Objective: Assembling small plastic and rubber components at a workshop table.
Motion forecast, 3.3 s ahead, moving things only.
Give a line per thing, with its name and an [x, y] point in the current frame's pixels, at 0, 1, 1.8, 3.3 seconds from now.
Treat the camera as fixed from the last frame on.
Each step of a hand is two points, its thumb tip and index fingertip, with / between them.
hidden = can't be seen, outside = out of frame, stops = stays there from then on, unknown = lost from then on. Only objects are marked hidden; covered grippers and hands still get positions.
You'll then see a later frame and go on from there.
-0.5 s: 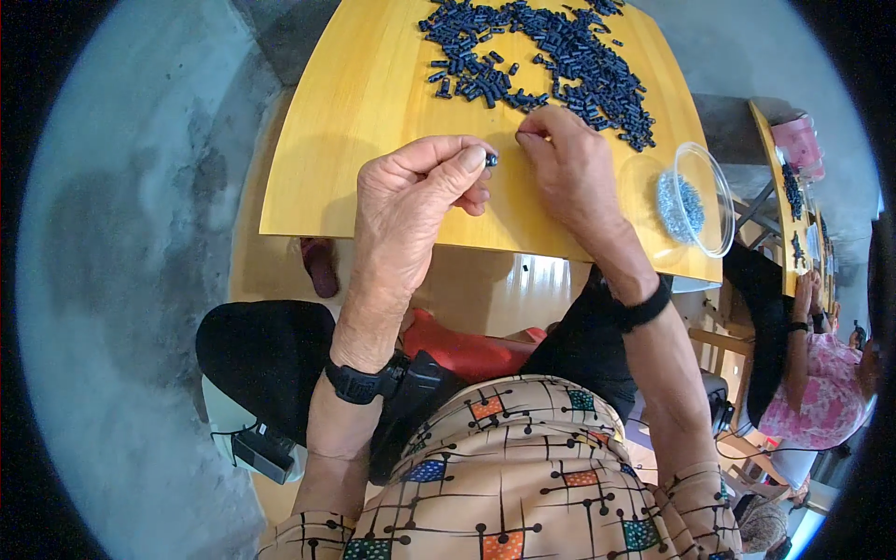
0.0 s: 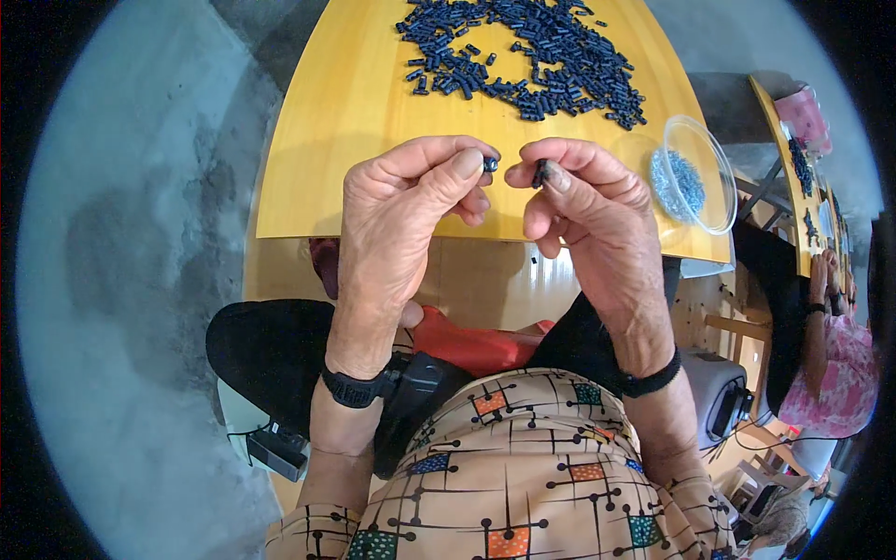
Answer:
small black plastic tube with pale insert: [489, 164] [501, 173] [513, 166] hidden
small black plastic cap piece: [539, 172] [516, 176] [512, 177] [534, 195]
left hand: [474, 155]/[486, 150] [485, 163]/[493, 156] [504, 161]/[514, 158] [517, 181]/[519, 177]
right hand: [544, 169]/[524, 153] [544, 173]/[523, 159] [517, 174]/[507, 171] [550, 195]/[532, 181]

